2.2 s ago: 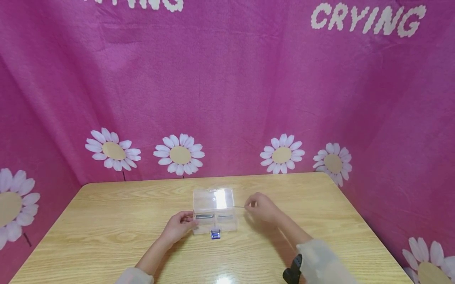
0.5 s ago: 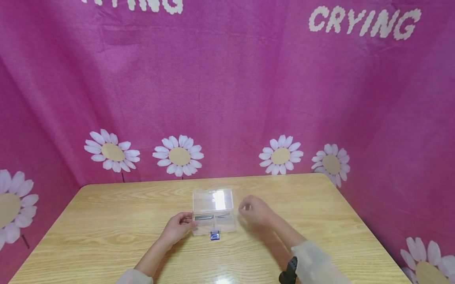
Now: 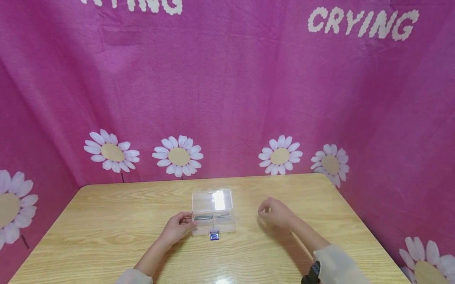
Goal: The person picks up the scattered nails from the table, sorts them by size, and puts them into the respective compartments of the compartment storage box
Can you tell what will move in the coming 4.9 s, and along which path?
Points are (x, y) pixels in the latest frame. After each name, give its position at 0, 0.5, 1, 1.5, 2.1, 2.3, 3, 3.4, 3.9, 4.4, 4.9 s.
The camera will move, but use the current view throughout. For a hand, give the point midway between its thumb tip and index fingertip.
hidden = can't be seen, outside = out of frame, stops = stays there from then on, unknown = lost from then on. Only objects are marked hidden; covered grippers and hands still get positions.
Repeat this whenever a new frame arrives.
short metal nail: (291, 231) (291, 231) (291, 231) (289, 230) (279, 223) (269, 220) (240, 217) (226, 220) hidden hidden hidden
right hand: (261, 210) (276, 217) (289, 225) (292, 228) (281, 221) (273, 218) (245, 215) (231, 218) (229, 220) (255, 214) (276, 218)

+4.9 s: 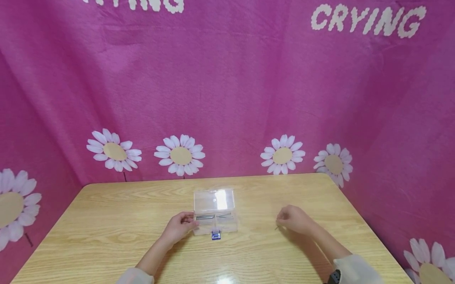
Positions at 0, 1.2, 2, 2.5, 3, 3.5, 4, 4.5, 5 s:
short metal nail: (278, 223) (271, 217) (244, 217) (230, 220) (229, 225) stops
right hand: (278, 218) (276, 216) (250, 216) (237, 220) (237, 217) (263, 218) (280, 222) (280, 225) (274, 222)

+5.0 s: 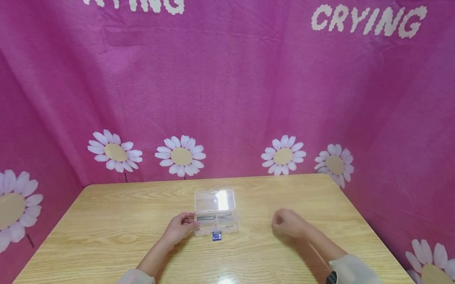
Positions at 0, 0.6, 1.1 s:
short metal nail: (272, 225) (258, 220) (243, 220)
right hand: (275, 223) (263, 217) (249, 218)

